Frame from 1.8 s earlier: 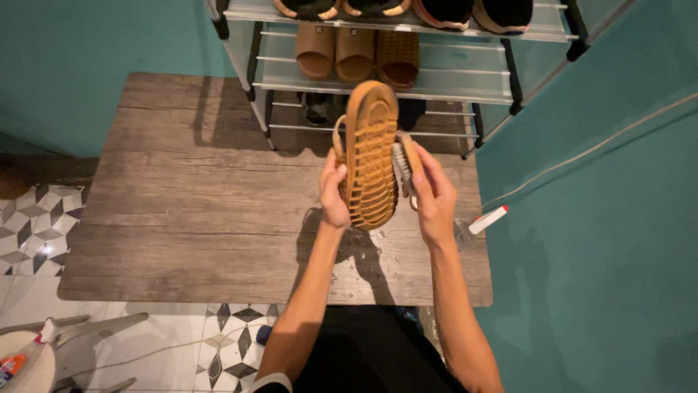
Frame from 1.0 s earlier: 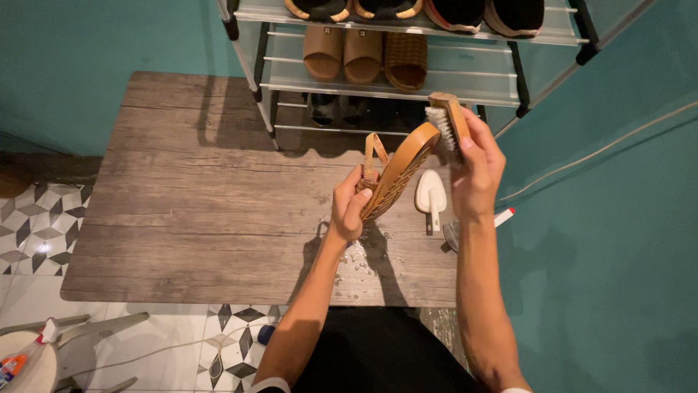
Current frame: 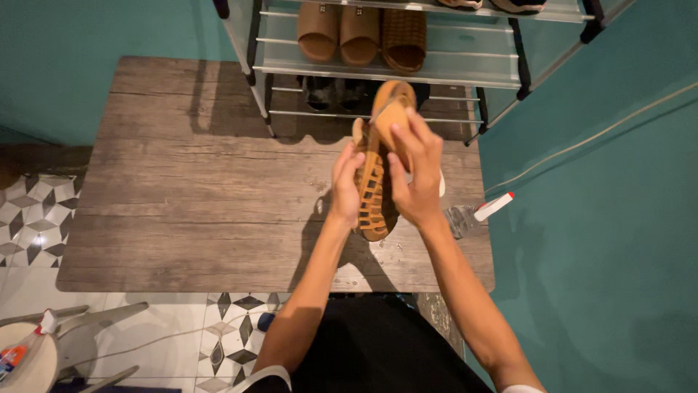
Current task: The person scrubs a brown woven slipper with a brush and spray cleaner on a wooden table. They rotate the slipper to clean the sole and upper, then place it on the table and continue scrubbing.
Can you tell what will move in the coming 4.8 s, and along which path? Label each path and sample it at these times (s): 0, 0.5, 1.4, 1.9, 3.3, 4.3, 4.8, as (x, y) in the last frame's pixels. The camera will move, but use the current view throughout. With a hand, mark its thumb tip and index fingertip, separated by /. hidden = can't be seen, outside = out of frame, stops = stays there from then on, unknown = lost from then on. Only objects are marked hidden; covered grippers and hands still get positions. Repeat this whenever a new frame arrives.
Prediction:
brown woven slipper: (377, 164) (334, 132) (330, 144) (324, 147) (329, 138) (316, 138) (327, 130)
small wooden bristle brush: (393, 129) (390, 195) (408, 204) (397, 212) (390, 224) stops
white-handled sponge scrubber: (441, 186) (441, 186) (441, 186) (441, 186) (414, 191) (345, 188) (348, 206)
left hand: (358, 155)/(367, 138) (302, 130)/(319, 112) (296, 143)/(319, 130) (291, 147)/(313, 134) (296, 137)/(315, 121) (300, 134)/(308, 120) (324, 145)/(329, 135)
right hand: (394, 155)/(398, 127) (396, 212)/(396, 190) (413, 207)/(408, 199) (394, 215)/(401, 210) (410, 217)/(423, 202) (417, 221)/(424, 194) (409, 233)/(409, 206)

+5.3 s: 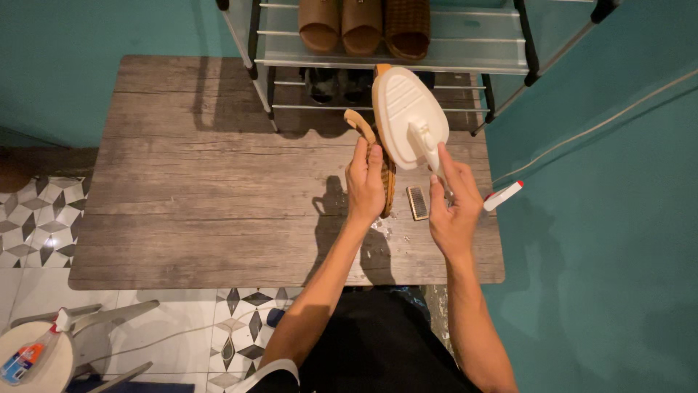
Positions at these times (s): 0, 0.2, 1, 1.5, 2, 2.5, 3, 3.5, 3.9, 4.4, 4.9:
brown woven slipper: (381, 147) (366, 116) (388, 121) (390, 123) (379, 120) (395, 139) (378, 155) (374, 173) (365, 168) (362, 164) (351, 141)
white-handled sponge scrubber: (412, 122) (402, 150) (427, 94) (428, 119) (413, 135) (435, 84) (414, 98) (441, 118) (435, 112) (410, 82) (396, 124)
left hand: (376, 146)/(383, 146) (361, 136)/(368, 128) (387, 149)/(388, 149) (388, 154)/(387, 159) (381, 151)/(379, 155) (381, 159)/(387, 153) (363, 157)/(373, 150) (345, 157)/(364, 151) (331, 146)/(366, 142) (332, 138)/(370, 134) (318, 121)/(347, 116)
right hand: (434, 179)/(441, 146) (426, 202)/(431, 170) (444, 162)/(457, 125) (441, 181)/(455, 147) (421, 196)/(434, 164) (451, 152)/(466, 114) (431, 161)/(446, 128) (477, 158)/(471, 128) (475, 149)/(465, 121) (438, 135)/(436, 106) (425, 171)/(422, 142)

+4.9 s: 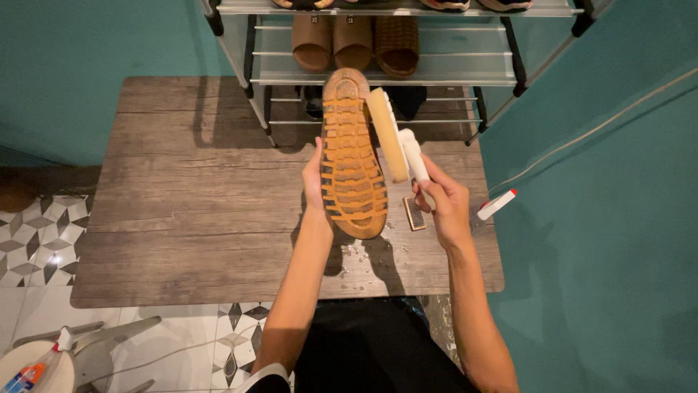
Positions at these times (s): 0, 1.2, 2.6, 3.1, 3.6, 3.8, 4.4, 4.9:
brown woven slipper: (351, 155) (352, 132) (348, 140) (339, 121) (340, 118) (350, 111) (383, 125) (378, 120)
white-handled sponge scrubber: (394, 138) (405, 164) (424, 168) (410, 156) (414, 163) (405, 155) (418, 148) (416, 140)
left hand: (319, 136)/(347, 131) (314, 115)/(346, 108) (317, 130)/(325, 122) (346, 131)/(351, 126) (343, 129)/(335, 114) (357, 135)/(347, 113) (381, 139)/(384, 139) (383, 142)/(386, 151)
right hand: (423, 182)/(419, 154) (439, 205)/(430, 177) (450, 215)/(455, 184) (450, 206)/(447, 171) (450, 206)/(451, 174) (446, 199)/(444, 165) (447, 197)/(452, 161) (447, 192)/(450, 155)

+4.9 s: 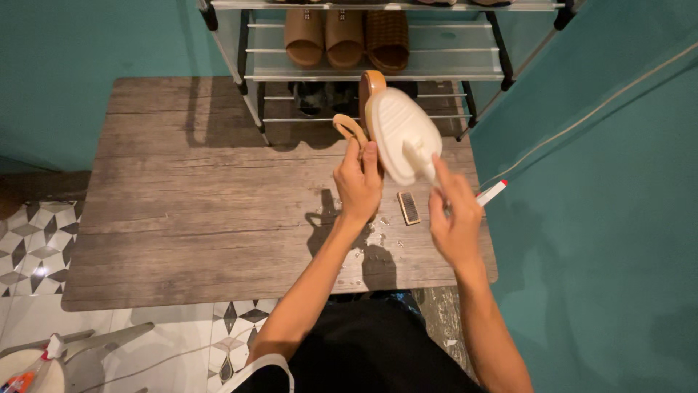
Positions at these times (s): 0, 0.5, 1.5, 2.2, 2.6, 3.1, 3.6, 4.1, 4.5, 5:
brown woven slipper: (366, 120) (401, 137) (375, 156) (358, 174) (353, 157) (336, 141) (321, 131) (303, 122) (297, 103) (291, 97)
white-handled sponge scrubber: (405, 139) (449, 103) (410, 121) (415, 129) (396, 129) (382, 144) (384, 155) (369, 175) (380, 168) (378, 159)
left hand: (372, 142)/(376, 150) (400, 163)/(393, 167) (372, 159)/(374, 159) (331, 153)/(354, 152) (313, 135)/(354, 134) (294, 129)/(329, 123) (275, 130)/(296, 108) (259, 123)/(280, 103) (264, 123)/(282, 101) (260, 131)/(285, 109)
right hand: (435, 190)/(437, 153) (477, 161)/(484, 123) (449, 169)/(449, 133) (450, 165)/(437, 139) (424, 174)/(419, 147) (413, 187)/(405, 161) (408, 197)/(410, 170) (399, 217)/(400, 187) (403, 200)/(406, 173) (405, 193)/(406, 162)

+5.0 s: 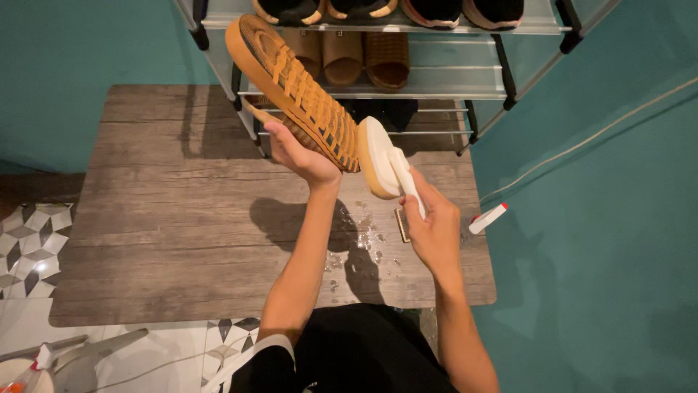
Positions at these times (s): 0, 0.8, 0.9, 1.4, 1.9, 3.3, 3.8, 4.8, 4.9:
brown woven slipper: (298, 96) (277, 103) (271, 102) (282, 111) (286, 110) (288, 114) (290, 114) (297, 115) (305, 120)
white-handled sponge scrubber: (382, 160) (374, 177) (370, 184) (370, 169) (370, 166) (369, 169) (366, 187) (364, 160) (365, 150)
left hand: (266, 129)/(292, 109) (238, 132)/(254, 98) (235, 133)/(253, 100) (252, 144)/(270, 114) (257, 143)/(275, 113) (264, 144)/(293, 126) (267, 141)/(292, 124) (275, 149)/(300, 132) (288, 156)/(313, 143)
right hand: (408, 196)/(410, 164) (404, 214)/(404, 181) (403, 223)/(402, 189) (398, 207)/(399, 175) (396, 206)/(400, 170) (400, 211)/(400, 175) (398, 227)/(399, 193) (393, 199)/(396, 162) (391, 181)/(394, 146)

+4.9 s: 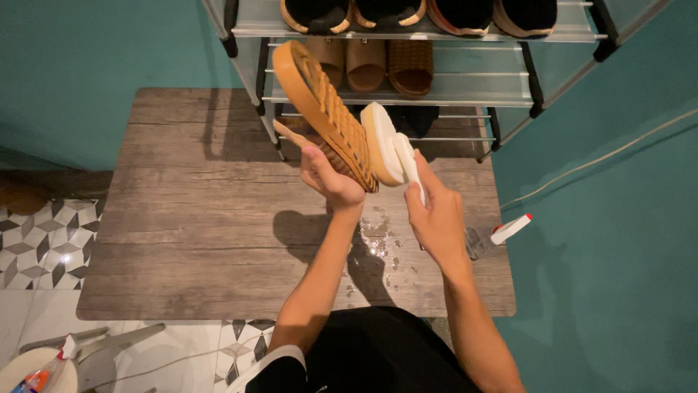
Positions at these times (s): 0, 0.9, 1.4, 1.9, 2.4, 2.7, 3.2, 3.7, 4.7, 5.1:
brown woven slipper: (325, 118) (320, 112) (328, 111) (331, 110) (345, 123) (342, 123) (345, 129) (351, 126) (361, 129) (369, 156)
white-handled sponge scrubber: (385, 147) (382, 149) (382, 153) (379, 163) (381, 150) (379, 150) (378, 153) (381, 144) (387, 96) (394, 81)
left hand: (307, 153)/(332, 140) (306, 144)/(331, 138) (315, 144)/(334, 153) (331, 139)/(341, 141) (345, 155)/(353, 156) (339, 158)/(351, 168) (344, 163)/(359, 168) (350, 157)/(362, 167) (360, 156)/(365, 160) (352, 133)/(365, 153)
right hand: (411, 179)/(415, 144) (407, 192)/(415, 154) (411, 198)/(414, 160) (408, 212)/(414, 173) (407, 196)/(414, 157) (409, 199)/(416, 160) (408, 208)/(414, 166) (409, 197)/(415, 157) (413, 167)/(426, 122) (418, 149)/(433, 103)

